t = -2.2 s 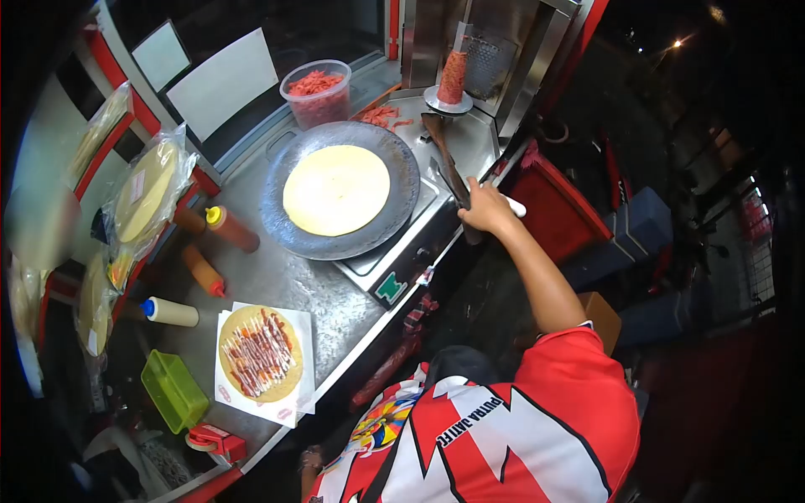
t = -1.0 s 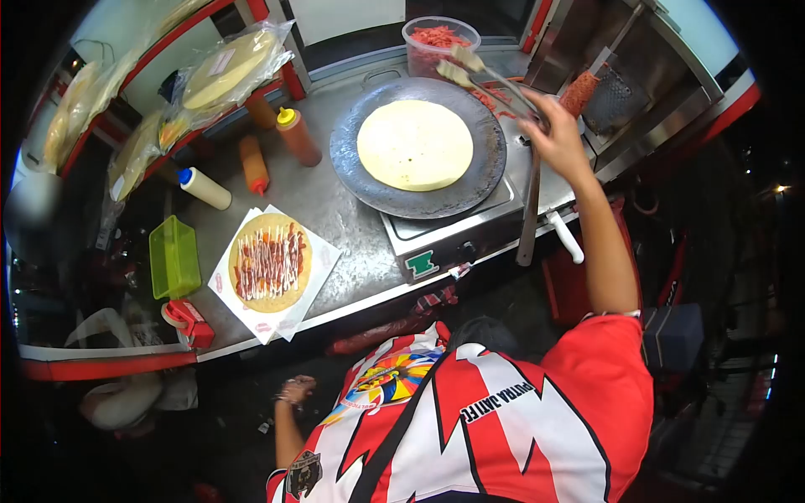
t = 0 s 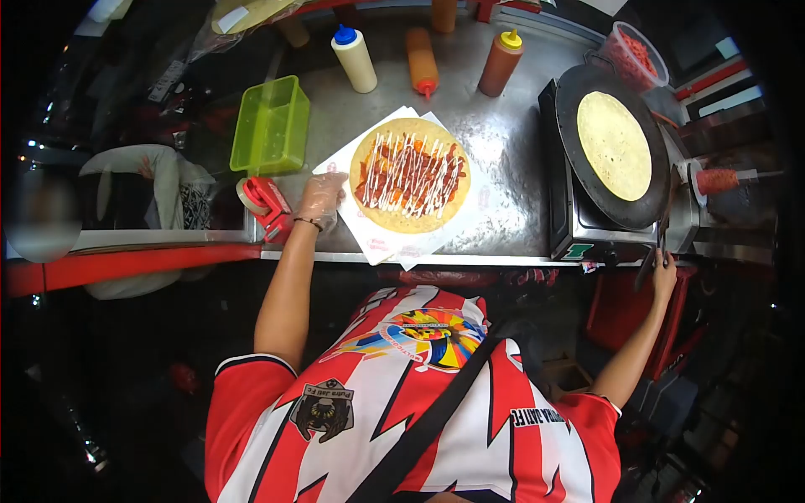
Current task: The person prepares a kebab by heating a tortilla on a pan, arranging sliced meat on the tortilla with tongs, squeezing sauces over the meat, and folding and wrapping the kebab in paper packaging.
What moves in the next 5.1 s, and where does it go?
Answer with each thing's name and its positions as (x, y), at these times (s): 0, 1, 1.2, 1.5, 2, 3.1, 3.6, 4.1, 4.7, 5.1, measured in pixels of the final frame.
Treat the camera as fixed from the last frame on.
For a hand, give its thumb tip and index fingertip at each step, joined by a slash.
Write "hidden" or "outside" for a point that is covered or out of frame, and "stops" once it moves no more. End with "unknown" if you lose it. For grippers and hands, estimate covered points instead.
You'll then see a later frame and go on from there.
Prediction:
tortilla filled with meat and sauces: (410, 175) (416, 173) (407, 167) (404, 168) (403, 171) (413, 177) (416, 184) (415, 215) (397, 210) (403, 202)
white printed wrapping paper: (392, 197) (392, 197) (392, 197) (392, 197) (392, 197) (392, 197) (392, 197) (394, 175) (392, 172) (400, 176)
left hand: (344, 175)/(344, 186) (360, 184)/(363, 172) (356, 180)/(351, 178) (364, 186)/(367, 174) (378, 189)/(394, 177) (385, 179)/(394, 164) (386, 190)/(400, 168) (386, 220)/(394, 207) (361, 214)/(378, 201) (373, 212)/(376, 206)
right hand: (659, 250)/(668, 251) (480, 227)/(478, 205) (482, 227)/(481, 208) (437, 141)/(437, 126) (427, 115)/(437, 119) (406, 132)/(408, 129) (413, 136)/(408, 132) (383, 266)/(381, 259) (378, 224)/(386, 217) (420, 222)/(420, 212)

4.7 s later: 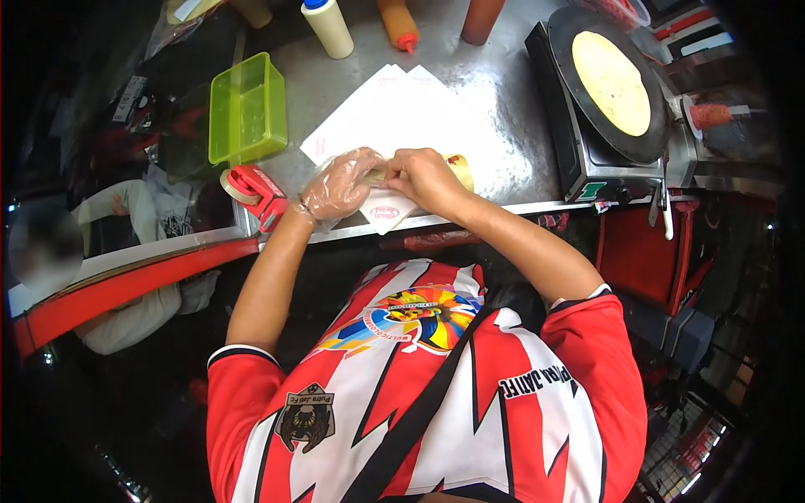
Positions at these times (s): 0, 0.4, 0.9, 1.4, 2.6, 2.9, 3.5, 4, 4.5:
white printed wrapping paper: (386, 133) (395, 137) (400, 136) (409, 144) (397, 147) (403, 146) (403, 149) (408, 130) (400, 109)
left hand: (363, 180)/(379, 164) (374, 177)/(376, 170) (383, 131)/(384, 118) (392, 144)/(391, 133) (373, 142)/(370, 138) (373, 146)/(368, 139) (319, 150)/(328, 163) (347, 142)/(349, 136) (344, 134)/(337, 126)
right hand: (384, 187)/(391, 179) (428, 179)/(427, 168) (426, 124)/(429, 123) (421, 151)/(414, 130) (409, 138)/(406, 132) (403, 155)/(398, 140) (389, 150)/(346, 144) (399, 138)/(391, 123) (398, 120)/(397, 102)

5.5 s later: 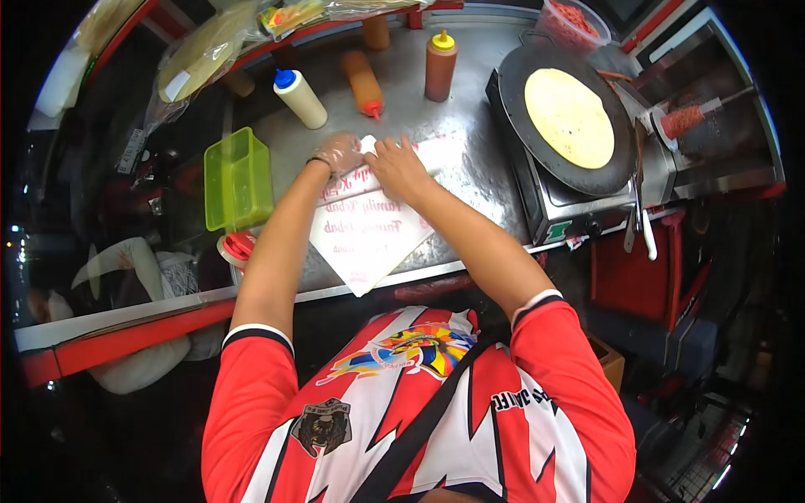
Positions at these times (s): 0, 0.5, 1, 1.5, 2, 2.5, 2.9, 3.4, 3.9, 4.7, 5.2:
white printed wrapping paper: (387, 169) (387, 191) (391, 200) (383, 206) (376, 210) (372, 191) (384, 175) (385, 213) (252, 279) (277, 236) (319, 254)
left hand: (363, 159)/(355, 152) (375, 166)/(361, 151) (369, 176)/(362, 153) (342, 212)/(341, 188) (335, 234)/(331, 218) (348, 208)/(342, 190) (372, 199)/(364, 185) (414, 272)/(399, 254) (316, 351)/(304, 332) (317, 287)/(310, 275) (322, 316)/(343, 294)
right hand: (385, 178)/(373, 156) (387, 199)/(378, 186) (383, 201)/(378, 189) (384, 203)/(380, 192) (388, 215)/(377, 202) (382, 201)/(368, 180) (404, 221)/(403, 195) (390, 242)/(410, 217) (259, 279)/(261, 266) (363, 298)/(378, 292) (333, 295)/(355, 273)

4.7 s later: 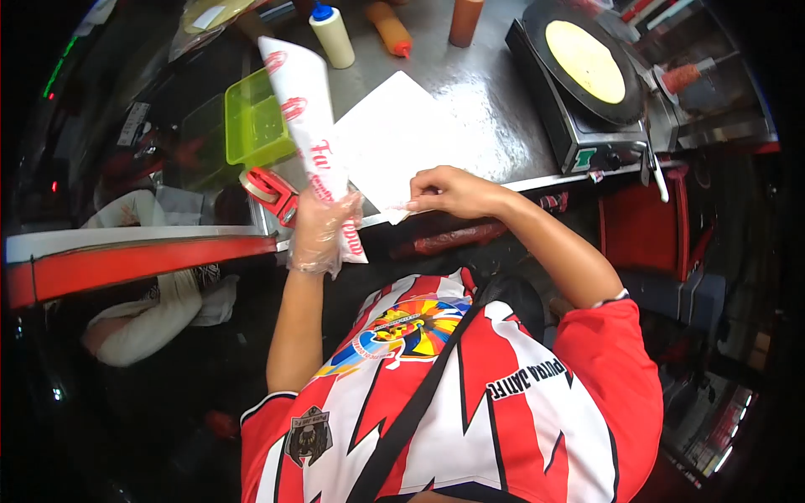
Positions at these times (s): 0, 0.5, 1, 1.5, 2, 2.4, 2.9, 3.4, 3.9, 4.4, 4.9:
white printed wrapping paper: (313, 141) (383, 130) (372, 147) (229, 209) (242, 205) (317, 167) (394, 130) (431, 96) (435, 118) (407, 122) (387, 121)
left hand: (357, 196)/(347, 185) (382, 196)/(399, 183) (375, 169)/(401, 175) (243, 224)/(277, 210) (266, 209)/(277, 203) (327, 180)/(343, 178) (402, 159)/(391, 151) (439, 154)/(411, 127) (397, 138)/(406, 119) (389, 172)/(389, 179) (374, 181)/(360, 173)
right hand: (407, 209)/(420, 207) (389, 180)/(412, 159) (377, 151)/(403, 133) (281, 205)/(286, 208) (310, 207)/(327, 207) (330, 163)/(365, 157) (384, 152)/(425, 152) (407, 136)/(413, 104) (424, 137)/(413, 112) (424, 160)/(433, 178) (388, 160)/(386, 132)

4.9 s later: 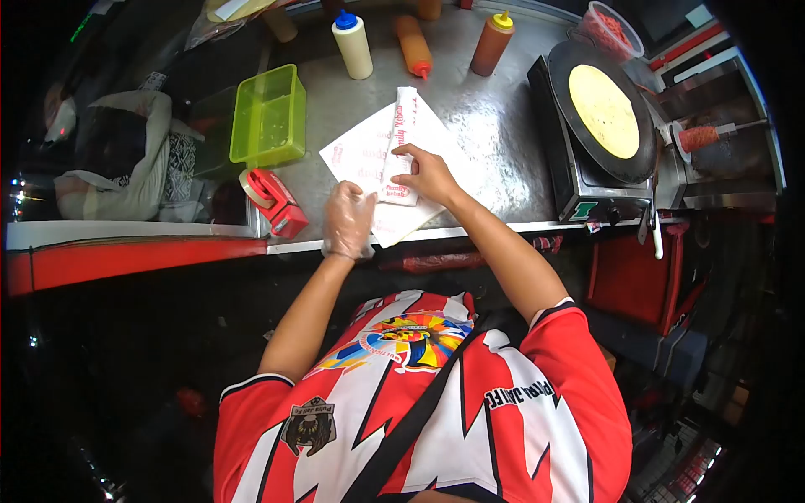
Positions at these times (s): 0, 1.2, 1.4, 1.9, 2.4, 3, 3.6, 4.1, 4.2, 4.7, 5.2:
metal tongs: (652, 205) (652, 205) (652, 205) (652, 205) (652, 205) (687, 215) (705, 113) (639, 146) (641, 160) (624, 112) (628, 129)
plain tortilla: (604, 112) (604, 112) (604, 112) (604, 112) (604, 112) (604, 112) (658, 89) (618, 105) (618, 105) (630, 105) (637, 113)
white printed wrapping paper: (400, 147) (397, 147) (396, 150) (399, 148) (409, 139) (314, 125) (321, 130) stops
white printed wrapping paper: (381, 163) (381, 163) (381, 163) (381, 163) (381, 163) (381, 163) (419, 174) (412, 169) stops
left hand: (378, 201)/(365, 191) (420, 225)/(414, 191) (417, 222)/(405, 191) (419, 224)/(412, 192) (415, 180)/(401, 142) (317, 127)/(318, 95) (403, 130)/(384, 106) (426, 149)/(415, 127) stops
right hand: (395, 183)/(397, 154) (320, 214)/(319, 211) (379, 182)/(382, 177) (397, 170)/(409, 157) (648, 184)/(656, 176) (688, 227)/(699, 210) (706, 141)/(714, 131) (644, 174)/(650, 166) (647, 184)/(656, 175) (633, 133)/(636, 123) (642, 158)/(643, 147)

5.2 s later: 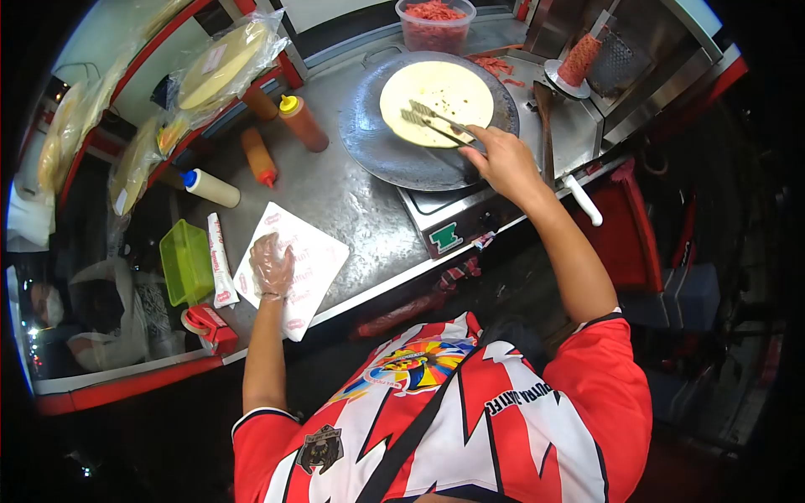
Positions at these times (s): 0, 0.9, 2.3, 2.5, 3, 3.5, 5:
metal tongs: (443, 126) (465, 137) (514, 132) (500, 137) (471, 133) (468, 123) (430, 129)
plain tortilla: (436, 104) (379, 124) (431, 109) (431, 109) (431, 109) (431, 109) (435, 94)
right hand: (469, 149)/(474, 133) (510, 173)/(508, 134) (527, 154)/(538, 138) (517, 161)/(528, 145) (486, 160)/(497, 142) (486, 150)/(497, 131) (437, 135)/(441, 130)

